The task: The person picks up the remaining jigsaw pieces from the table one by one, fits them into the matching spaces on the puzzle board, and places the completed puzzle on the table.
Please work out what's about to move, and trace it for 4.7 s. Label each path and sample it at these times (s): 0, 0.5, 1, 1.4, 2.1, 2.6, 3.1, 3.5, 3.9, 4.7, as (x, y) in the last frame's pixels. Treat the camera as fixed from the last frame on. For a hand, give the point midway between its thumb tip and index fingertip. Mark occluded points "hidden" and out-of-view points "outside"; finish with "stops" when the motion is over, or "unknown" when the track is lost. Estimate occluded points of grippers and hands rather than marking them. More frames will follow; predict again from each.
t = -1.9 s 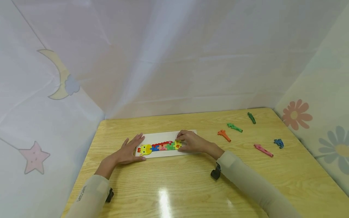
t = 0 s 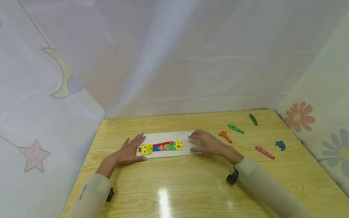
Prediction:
right hand: (193, 145) (201, 145) (211, 144) (219, 145) (235, 144) (244, 145) (253, 145) (260, 146) (266, 144) (274, 145)

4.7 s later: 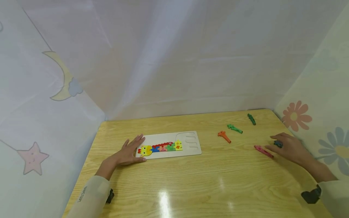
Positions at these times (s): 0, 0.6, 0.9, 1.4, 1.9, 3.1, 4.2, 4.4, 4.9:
dark blue puzzle piece: (279, 144) (279, 145) (278, 144) (276, 143) (271, 141) (268, 140) (265, 138) (265, 138) (262, 135)
right hand: (273, 144) (277, 147) (277, 148) (274, 147) (272, 144) (270, 143) (268, 141) (268, 140) (266, 137)

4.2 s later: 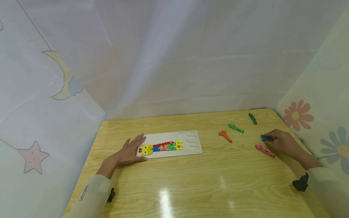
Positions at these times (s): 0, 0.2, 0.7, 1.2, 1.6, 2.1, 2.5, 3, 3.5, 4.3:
dark blue puzzle piece: (267, 138) (266, 137) (263, 135) (258, 132) (253, 130) (248, 130) (242, 129) (237, 128) (230, 127) (219, 128)
right hand: (270, 141) (269, 140) (267, 137) (263, 135) (257, 134) (252, 133) (247, 132) (242, 130) (235, 129) (223, 130)

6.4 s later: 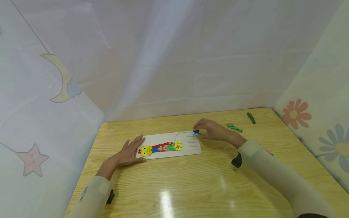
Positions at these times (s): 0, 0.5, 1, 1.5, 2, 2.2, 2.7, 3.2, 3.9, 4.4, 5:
dark blue puzzle piece: (196, 133) (192, 134) (188, 135) (185, 135) (182, 135) (181, 136) stops
right hand: (200, 134) (196, 136) (192, 136) (189, 136) (185, 136) (184, 136) (182, 138) (182, 139) (182, 139) (183, 137) (187, 136)

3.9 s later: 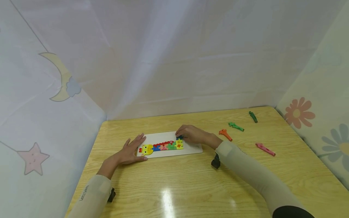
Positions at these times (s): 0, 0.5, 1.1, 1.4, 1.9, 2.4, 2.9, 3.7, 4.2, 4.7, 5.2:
right hand: (183, 138) (184, 137) (188, 135) (191, 135) (196, 136) (204, 135) (214, 137) (224, 138) (231, 140) (238, 140) (245, 143)

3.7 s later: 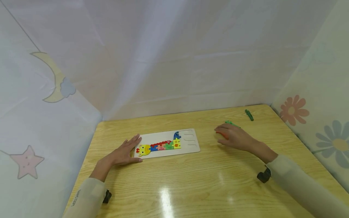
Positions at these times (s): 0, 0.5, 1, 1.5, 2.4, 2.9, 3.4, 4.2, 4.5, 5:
right hand: (221, 137) (228, 138) (235, 139) (241, 141) (253, 145) (257, 147) (261, 148) stops

